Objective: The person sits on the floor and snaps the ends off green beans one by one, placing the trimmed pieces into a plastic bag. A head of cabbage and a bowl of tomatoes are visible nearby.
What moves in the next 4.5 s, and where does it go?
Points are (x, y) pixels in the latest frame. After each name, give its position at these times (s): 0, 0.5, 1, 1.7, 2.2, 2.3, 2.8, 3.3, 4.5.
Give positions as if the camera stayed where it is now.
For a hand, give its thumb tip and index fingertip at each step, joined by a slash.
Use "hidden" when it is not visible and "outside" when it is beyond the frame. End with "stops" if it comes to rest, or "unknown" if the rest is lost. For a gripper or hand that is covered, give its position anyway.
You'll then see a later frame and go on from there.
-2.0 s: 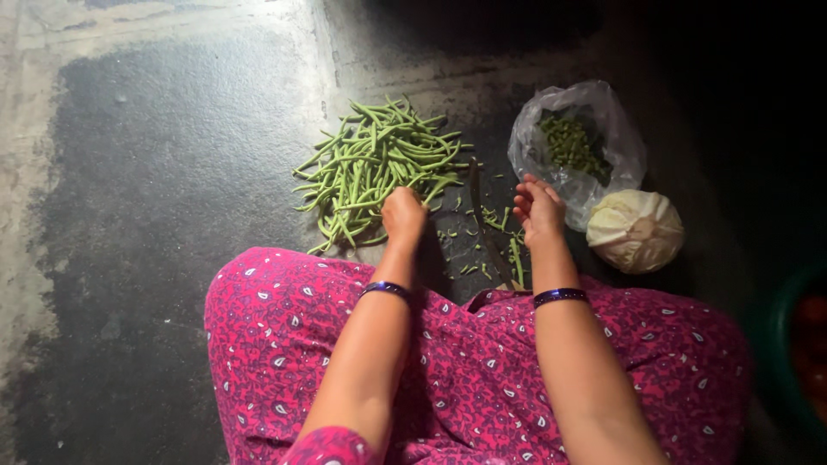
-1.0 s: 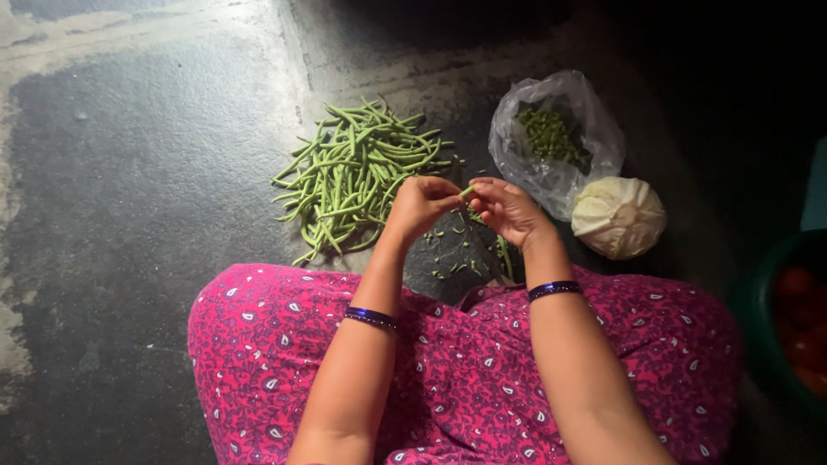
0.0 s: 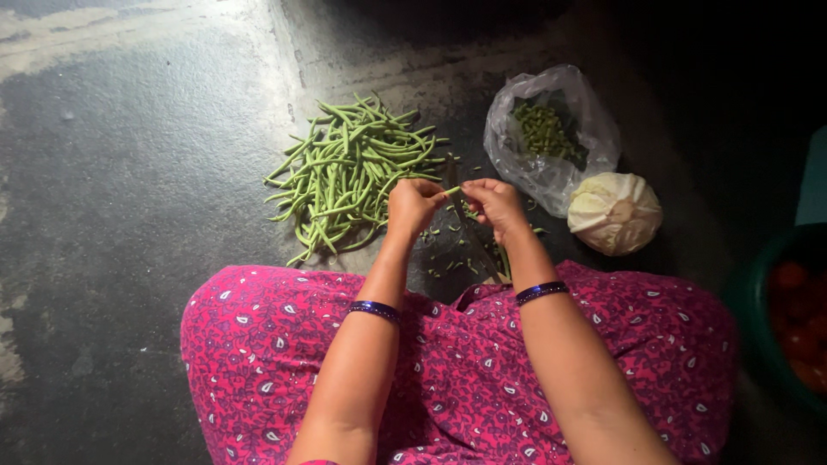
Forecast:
left hand: (445, 196)/(439, 191) (443, 204)/(438, 197) (454, 187)/(450, 181) (454, 194)/(447, 190) (456, 189)/(452, 185) (456, 186)/(451, 183) (446, 198)/(440, 194) (457, 192)/(453, 184) (460, 189)/(452, 179)

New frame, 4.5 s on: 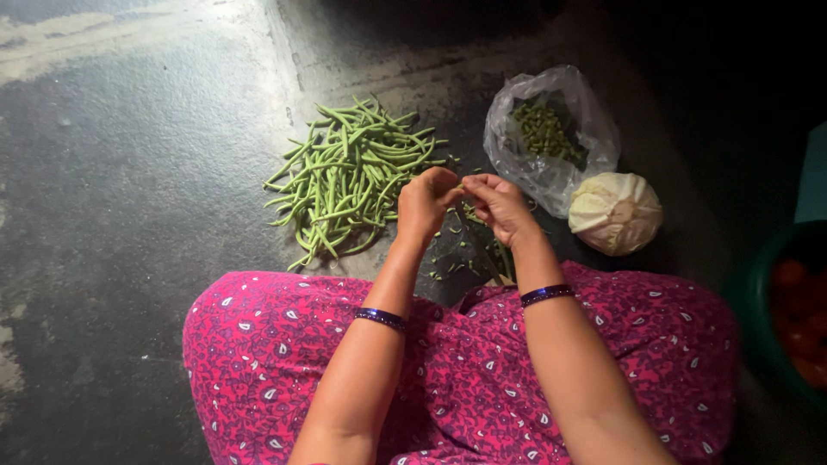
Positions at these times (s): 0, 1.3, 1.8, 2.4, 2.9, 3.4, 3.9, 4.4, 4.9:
green bean: (460, 189) (463, 190) (461, 183) (455, 188) (459, 182) (442, 200) (460, 184) (459, 182) (457, 190)
left hand: (460, 191)/(452, 181) (461, 194)/(454, 187) (459, 185)/(452, 181) (451, 195)/(451, 183) (456, 184)/(452, 181) (444, 200)/(439, 197) (452, 191)/(453, 185) (456, 185)/(450, 180) (452, 194)/(445, 188)
right hand: (469, 180)/(469, 182) (481, 174)/(470, 183) (469, 175)/(471, 179) (490, 178)/(479, 179) (468, 176)/(468, 180) (465, 188)/(464, 193) (503, 165)/(486, 183) (466, 177)/(468, 181) (478, 180)/(477, 186)

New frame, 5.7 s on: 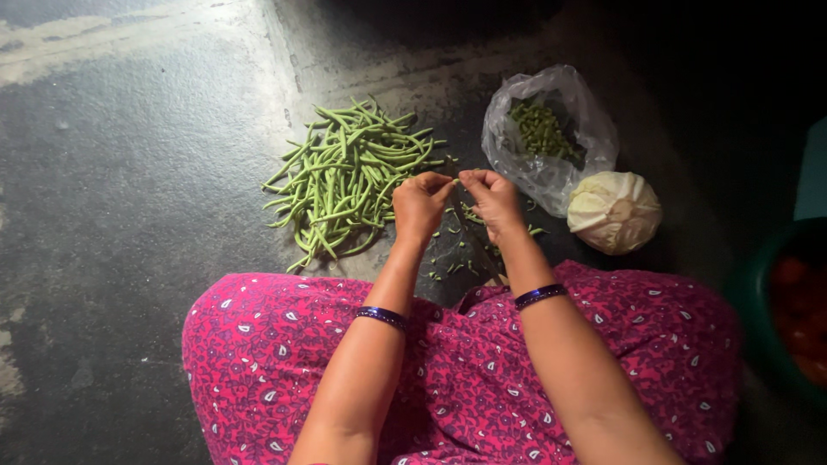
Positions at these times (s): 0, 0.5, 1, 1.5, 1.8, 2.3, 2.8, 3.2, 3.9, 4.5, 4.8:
green bean: (456, 181) (458, 186) (457, 180) (456, 182) (455, 183) (456, 180) (438, 196) (466, 182) hidden hidden hidden
left hand: (451, 184)/(446, 180) (454, 191)/(451, 185) (451, 184)/(449, 179) (435, 202)/(431, 199) (446, 186)/(445, 179) (449, 181)/(450, 177) (435, 195)/(433, 193) (458, 181)/(457, 183) (441, 197)/(438, 195) (410, 201)/(419, 186) (381, 181)/(384, 168)
right hand: (465, 177)/(466, 180) (479, 179)/(470, 184) (464, 175)/(465, 179) (460, 186)/(458, 194) (478, 179)/(467, 181) (465, 178)/(463, 177) (461, 187)/(461, 191) (478, 171)/(470, 178) (465, 178)/(466, 186) (586, 150)/(544, 157) (574, 135)/(573, 128)

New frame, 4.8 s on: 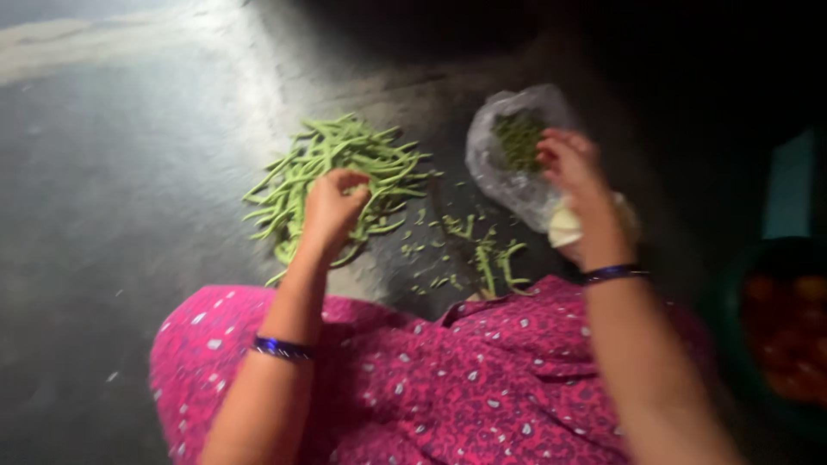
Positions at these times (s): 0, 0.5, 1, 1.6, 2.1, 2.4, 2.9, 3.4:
small bunch of green beans: hidden (299, 190) (336, 172) (354, 179) (329, 168) (329, 166) (348, 173) (349, 176)
left hand: (361, 193)/(364, 180) (314, 210)/(311, 202) (331, 193)/(326, 186) (350, 166)/(353, 159) (337, 154)/(340, 138) (335, 153)/(337, 138) (355, 163)/(359, 151) (356, 161)/(359, 149)
right hand: (549, 145)/(548, 138) (504, 184)/(502, 176) (483, 191)/(479, 185) (449, 192)/(439, 195) (475, 156)/(415, 190) (495, 192)/(470, 182) (513, 199)/(497, 171) (513, 220)/(498, 181)

